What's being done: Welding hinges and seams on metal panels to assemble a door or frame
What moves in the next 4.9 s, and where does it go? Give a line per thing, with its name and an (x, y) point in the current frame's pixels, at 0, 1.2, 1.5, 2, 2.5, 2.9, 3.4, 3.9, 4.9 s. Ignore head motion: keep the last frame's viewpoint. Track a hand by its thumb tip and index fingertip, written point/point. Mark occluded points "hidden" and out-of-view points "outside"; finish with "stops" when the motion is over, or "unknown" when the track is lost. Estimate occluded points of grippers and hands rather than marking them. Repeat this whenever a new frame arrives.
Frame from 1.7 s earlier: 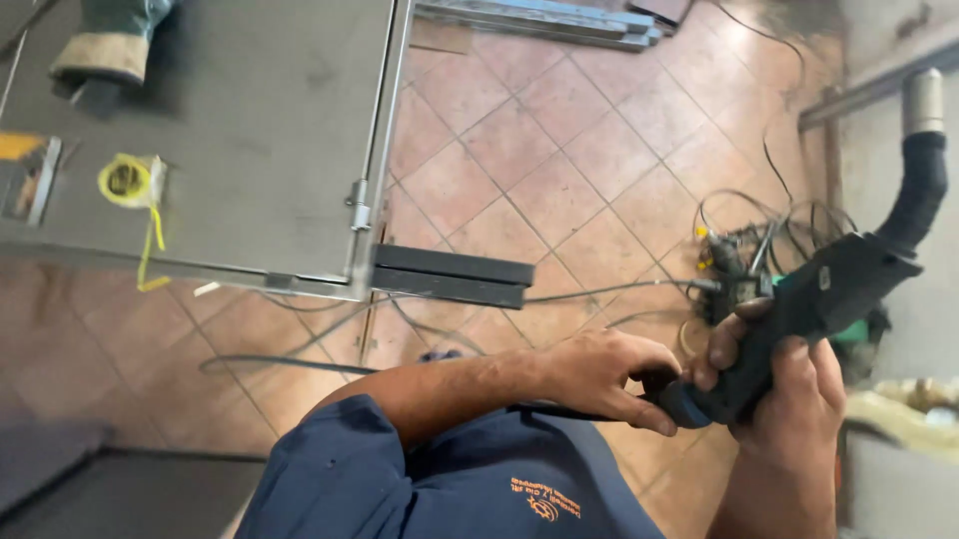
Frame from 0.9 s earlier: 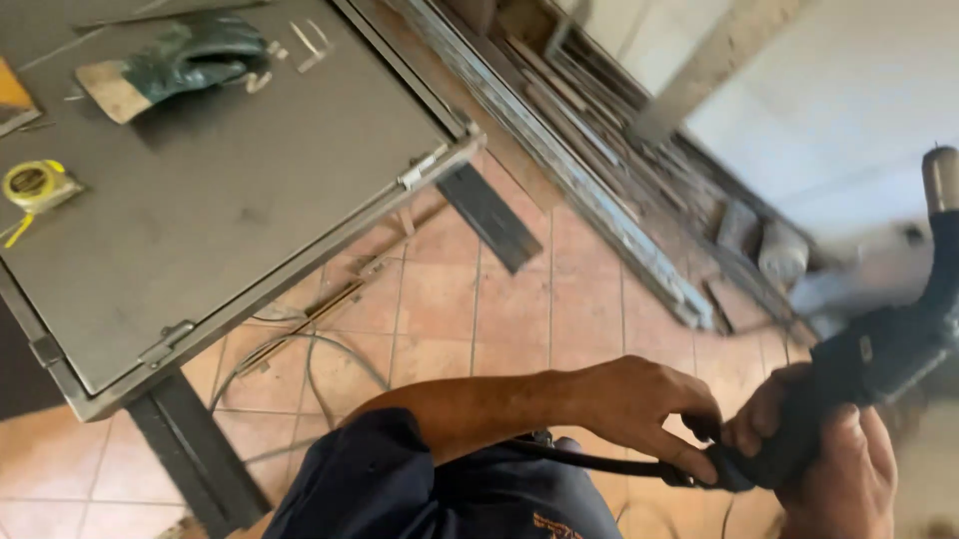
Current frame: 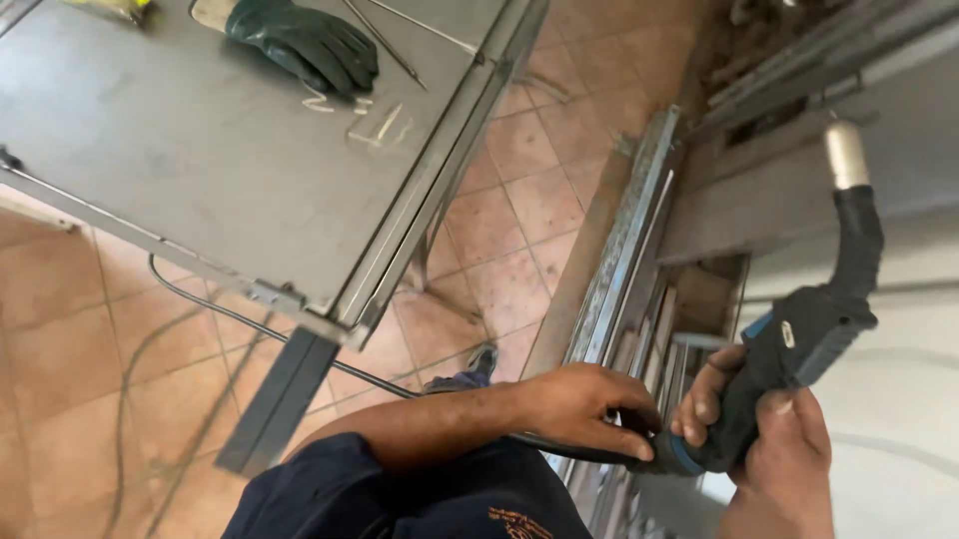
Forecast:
black MIG welding torch: (809, 329) outside outside outside outside outside outside stops
left hand: (647, 460)/(656, 434) outside outside outside outside outside outside outside outside
right hand: (778, 392)/(718, 359) outside outside outside outside outside outside outside outside

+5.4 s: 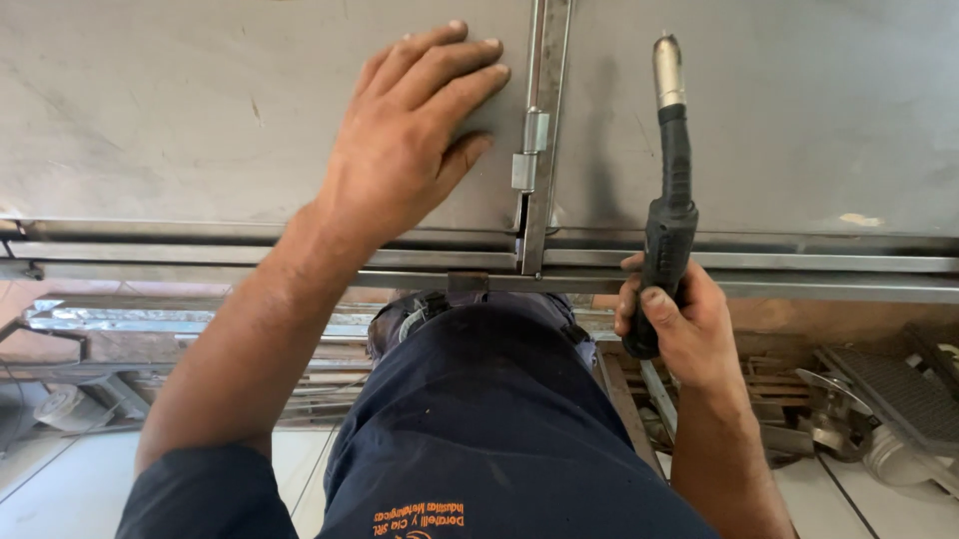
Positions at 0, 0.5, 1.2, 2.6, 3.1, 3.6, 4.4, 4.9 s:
black MIG welding torch: (673, 217) (673, 213) (673, 215) (655, 212) (651, 210) (646, 208) (346, 277) (238, 313)
left hand: (494, 147)/(510, 72) (509, 202)/(535, 133) (511, 199)/(534, 140) (430, 257)/(406, 244) (431, 259)/(407, 246) (426, 256)/(404, 246) (244, 271)/(232, 276) (234, 261)/(236, 253)
right hand: (643, 288)/(627, 267) (646, 286)/(628, 265) (645, 285)/(627, 265) (637, 269)/(611, 266) (636, 264)/(610, 265) (632, 263)/(606, 262) (343, 328)/(347, 316) (220, 350)/(246, 331)

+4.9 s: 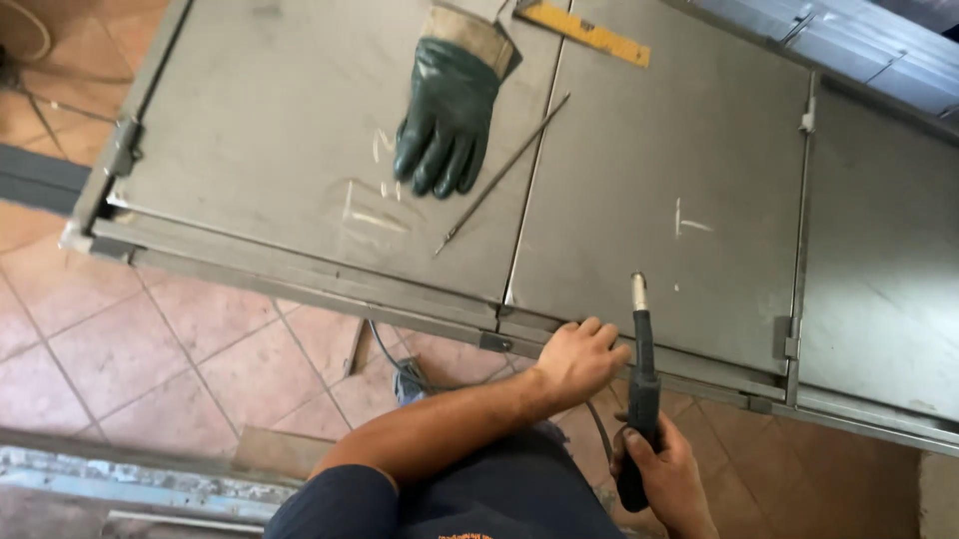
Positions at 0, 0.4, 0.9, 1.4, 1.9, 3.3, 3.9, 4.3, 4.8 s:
black MIG welding torch: (644, 392) (642, 396) (647, 416) (652, 420) (697, 446) (872, 393) stops
left hand: (614, 360)/(615, 356) (614, 359)/(611, 357) (604, 356)/(603, 353) (599, 355)/(602, 355) (623, 358)/(625, 357) (734, 382)/(722, 369) stops
right hand: (627, 420)/(618, 414) (622, 431)/(615, 425) (627, 451)/(617, 442) (630, 455)/(621, 446) (681, 481)/(688, 460) (889, 411)/(843, 393) (893, 404)/(849, 404) (892, 404)/(840, 398) (891, 404)/(838, 394)

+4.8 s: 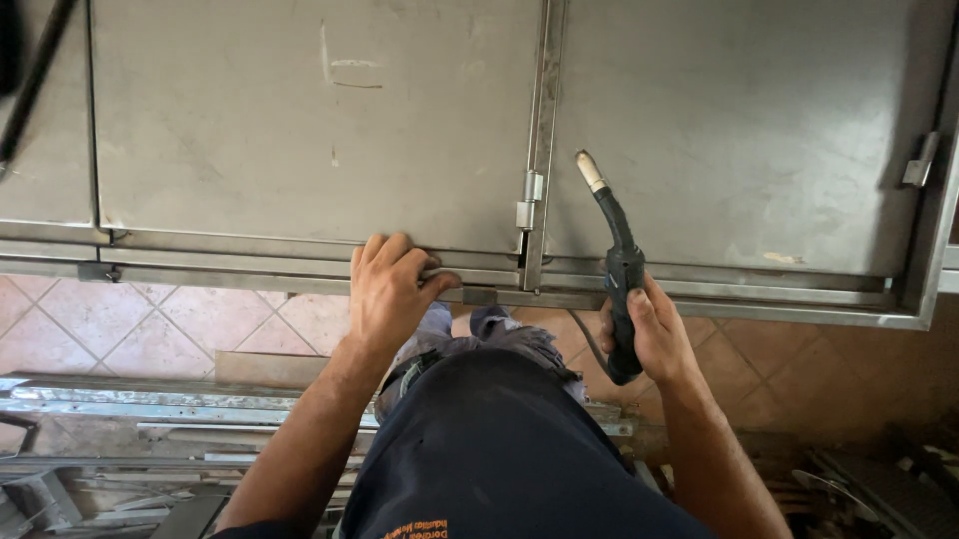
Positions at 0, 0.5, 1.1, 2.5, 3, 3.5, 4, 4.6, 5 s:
left hand: (458, 280)/(432, 268) (457, 280)/(430, 267) (455, 278)/(435, 265) (505, 243)/(511, 190) (470, 257)/(462, 242) (460, 269)/(458, 258) (403, 267)/(399, 264) (409, 267)/(409, 263) (414, 256)/(413, 254)
right hand: (638, 285)/(598, 277) (635, 280)/(600, 288) (635, 286)/(601, 267) (629, 287)/(601, 277) (623, 291)/(597, 277) (628, 284)/(602, 266) (642, 274)/(615, 276) (641, 277)/(614, 265) (632, 280)/(610, 257)

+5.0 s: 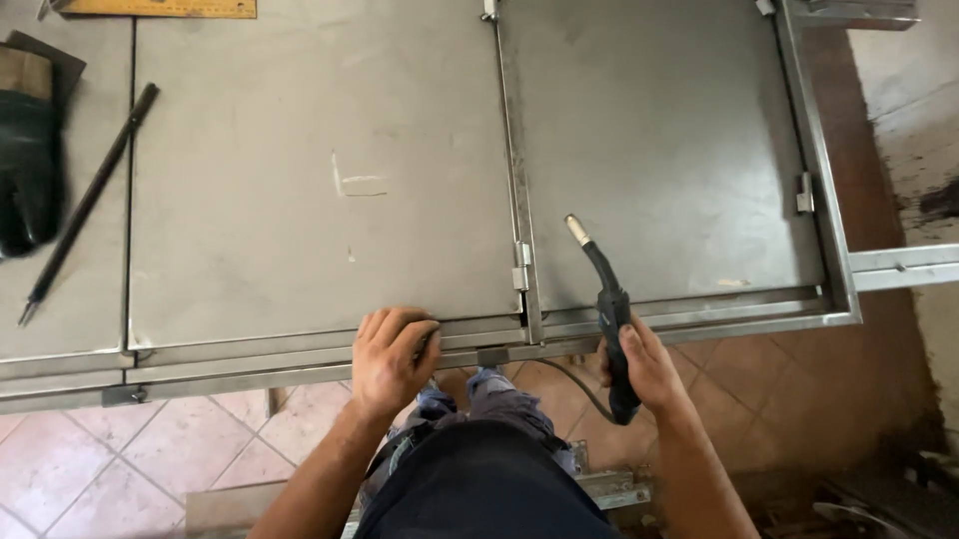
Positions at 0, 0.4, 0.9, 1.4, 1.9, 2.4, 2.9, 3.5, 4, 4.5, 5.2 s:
black MIG welding torch: (613, 311) (607, 312) (607, 315) (608, 316) (605, 319) (605, 317) (605, 314) (608, 316) (571, 329) (396, 331) (361, 332)
left hand: (437, 331)/(437, 329) (433, 318)/(434, 317) (429, 313)/(431, 312) (428, 314)/(430, 315) (430, 315)/(431, 315) (429, 314)/(431, 315) (430, 314)/(431, 315) (431, 313)/(432, 314) (431, 315)/(426, 314) (259, 378)/(256, 379) (263, 396)/(250, 389)
right hand: (623, 323)/(599, 308) (623, 327)/(593, 320) (623, 325)/(589, 325) (623, 324)/(591, 324) (618, 329)/(592, 317) (620, 325)/(587, 324) (622, 324)/(589, 328) (624, 332)/(594, 315) (583, 343)/(558, 336) (395, 353)/(399, 337) (345, 351)/(364, 326)

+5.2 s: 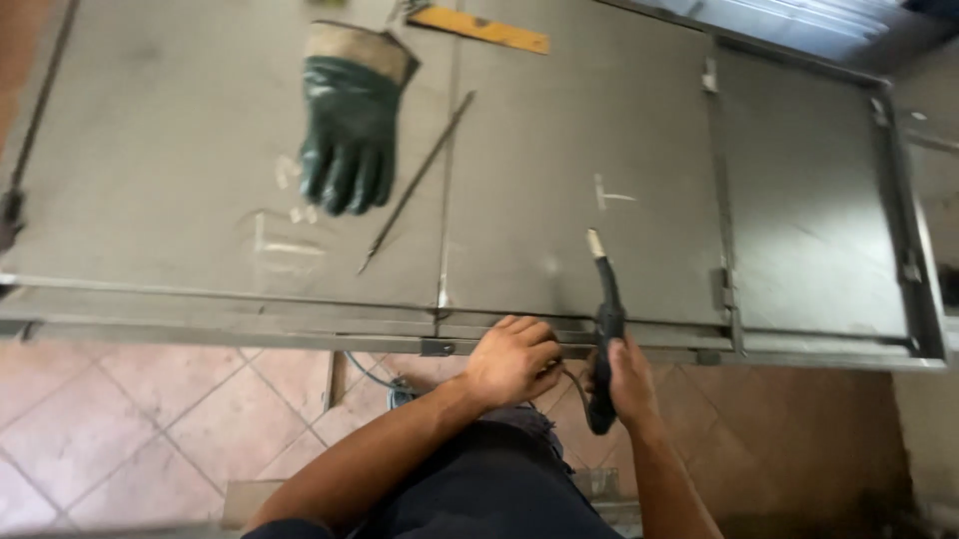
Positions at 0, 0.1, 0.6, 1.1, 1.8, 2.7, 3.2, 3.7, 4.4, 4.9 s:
black MIG welding torch: (610, 326) (608, 327) (695, 354) (792, 324) (793, 314) (784, 318) (780, 318) (779, 325) (606, 314) (593, 305)
left hand: (563, 367)/(550, 360) (563, 367)/(549, 361) (580, 350)/(578, 349) (669, 323)/(668, 320) (661, 319)/(659, 324) (657, 321)/(655, 326) (660, 318)/(657, 325) (683, 318)/(678, 333) (453, 329)/(449, 334) (406, 309)/(400, 313)
right hand: (607, 340)/(598, 323) (605, 338)/(600, 319) (690, 375)/(679, 354) (807, 340)/(770, 321) (810, 325)/(772, 315) (806, 333)/(767, 312) (801, 332)/(764, 311) (795, 333)/(753, 327) (613, 330)/(591, 318) (601, 317)/(579, 311)

